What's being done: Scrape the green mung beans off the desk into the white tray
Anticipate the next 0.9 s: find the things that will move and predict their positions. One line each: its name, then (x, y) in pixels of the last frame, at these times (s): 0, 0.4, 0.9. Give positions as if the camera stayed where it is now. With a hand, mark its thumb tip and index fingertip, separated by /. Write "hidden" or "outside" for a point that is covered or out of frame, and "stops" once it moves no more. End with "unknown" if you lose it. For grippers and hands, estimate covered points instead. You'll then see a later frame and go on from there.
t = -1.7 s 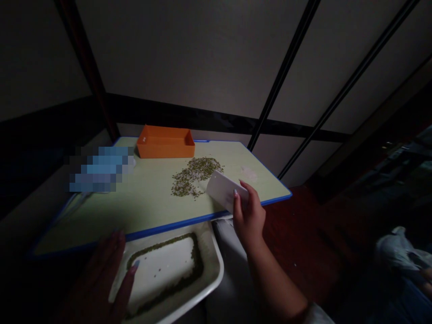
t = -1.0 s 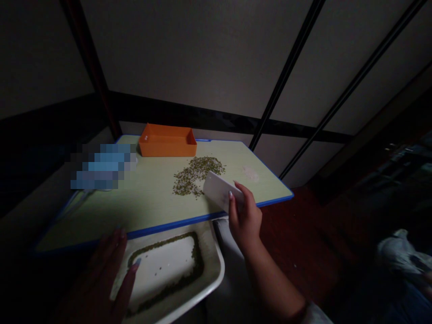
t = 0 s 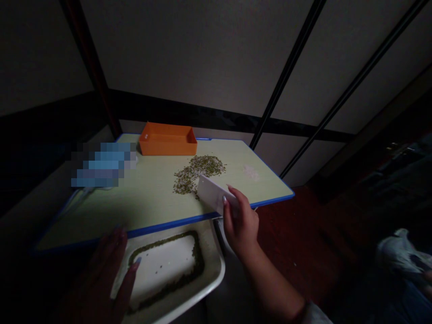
white plastic scraper: (215, 194) (221, 196) (226, 195)
right hand: (227, 203)/(226, 189) (235, 203)/(235, 190) (239, 202)/(240, 190)

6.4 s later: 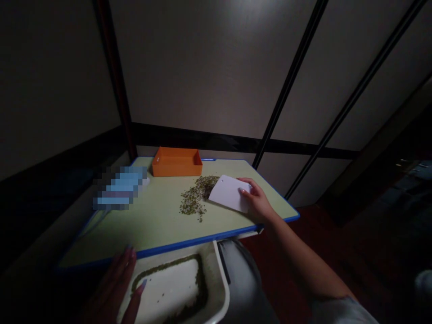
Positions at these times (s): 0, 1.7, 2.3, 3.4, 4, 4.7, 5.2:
white plastic scraper: (230, 193) (226, 207) (226, 207) (223, 209) (220, 208) (210, 216) (201, 223)
right hand: (240, 190)/(239, 181) (237, 201)/(238, 198) (237, 201)/(238, 198) (233, 202)/(234, 199) (230, 203)/(232, 202) (220, 210)/(226, 212) (215, 216)/(219, 218)

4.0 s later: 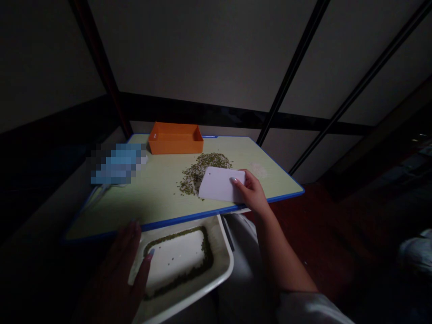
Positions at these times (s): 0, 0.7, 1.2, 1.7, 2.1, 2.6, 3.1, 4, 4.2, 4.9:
white plastic scraper: (222, 184) (211, 191) (202, 199) (212, 189) (203, 188) (204, 191) (201, 198) (200, 193) stops
right hand: (233, 179)/(235, 177) (222, 185)/(228, 188) (217, 192)/(221, 194) (225, 185)/(227, 185) (214, 185)/(216, 185) (215, 188)/(217, 188) (213, 193)/(215, 193) (213, 191)/(216, 191) stops

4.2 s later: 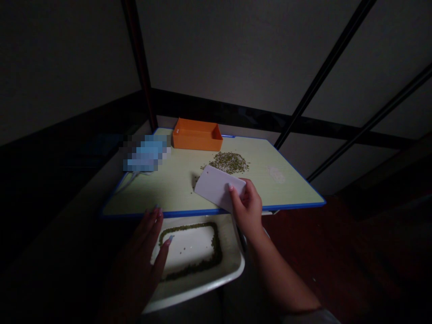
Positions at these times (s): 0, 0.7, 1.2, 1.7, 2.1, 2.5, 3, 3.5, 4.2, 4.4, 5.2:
white plastic scraper: (219, 187) (220, 187) (219, 187) (216, 187) (208, 183) (207, 192) (220, 185) (199, 203) (204, 185) (208, 184) (209, 187)
right hand: (231, 187)/(233, 188) (232, 186)/(233, 186) (232, 187)/(233, 187) (228, 185)/(229, 186) (220, 181)/(224, 184) (220, 185)/(226, 188) (233, 181)/(238, 186) (215, 214)/(206, 212) (218, 195)/(212, 194) (221, 192)/(217, 191) (221, 195)/(218, 194)

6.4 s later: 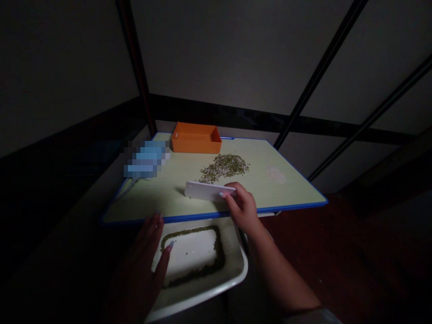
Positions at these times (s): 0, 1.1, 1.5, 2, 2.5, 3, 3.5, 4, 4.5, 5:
white plastic scraper: (210, 192) (247, 181) (243, 186) (241, 189) (249, 190) (249, 191) (246, 191) (243, 191) (244, 193) (247, 195)
right hand: (222, 194)/(221, 195) (262, 182)/(264, 184) (255, 186)/(257, 188) (255, 189)/(256, 189) (262, 188)/(264, 190) (262, 189)/(265, 190) (260, 190)/(262, 191) (257, 189)/(259, 191) (257, 190)/(260, 191) (260, 191)/(262, 192)

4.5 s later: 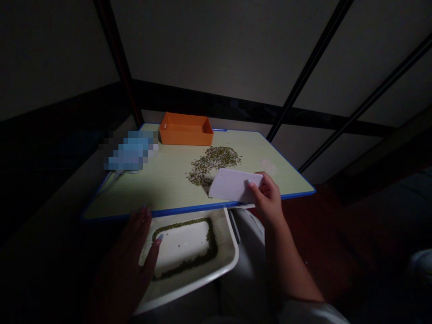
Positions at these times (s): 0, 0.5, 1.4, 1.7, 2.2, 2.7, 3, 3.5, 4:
white plastic scraper: (235, 185) (238, 187) (232, 188) (236, 186) (235, 187) (230, 193) (239, 184) (238, 186) (235, 186)
right hand: (247, 181)/(251, 183) (251, 183)/(253, 184) (246, 187)/(247, 186) (249, 184)/(250, 184) (248, 185)/(250, 186) (244, 189)/(245, 189) (253, 184)/(254, 185) (251, 186)/(253, 188) (248, 185)/(249, 187)

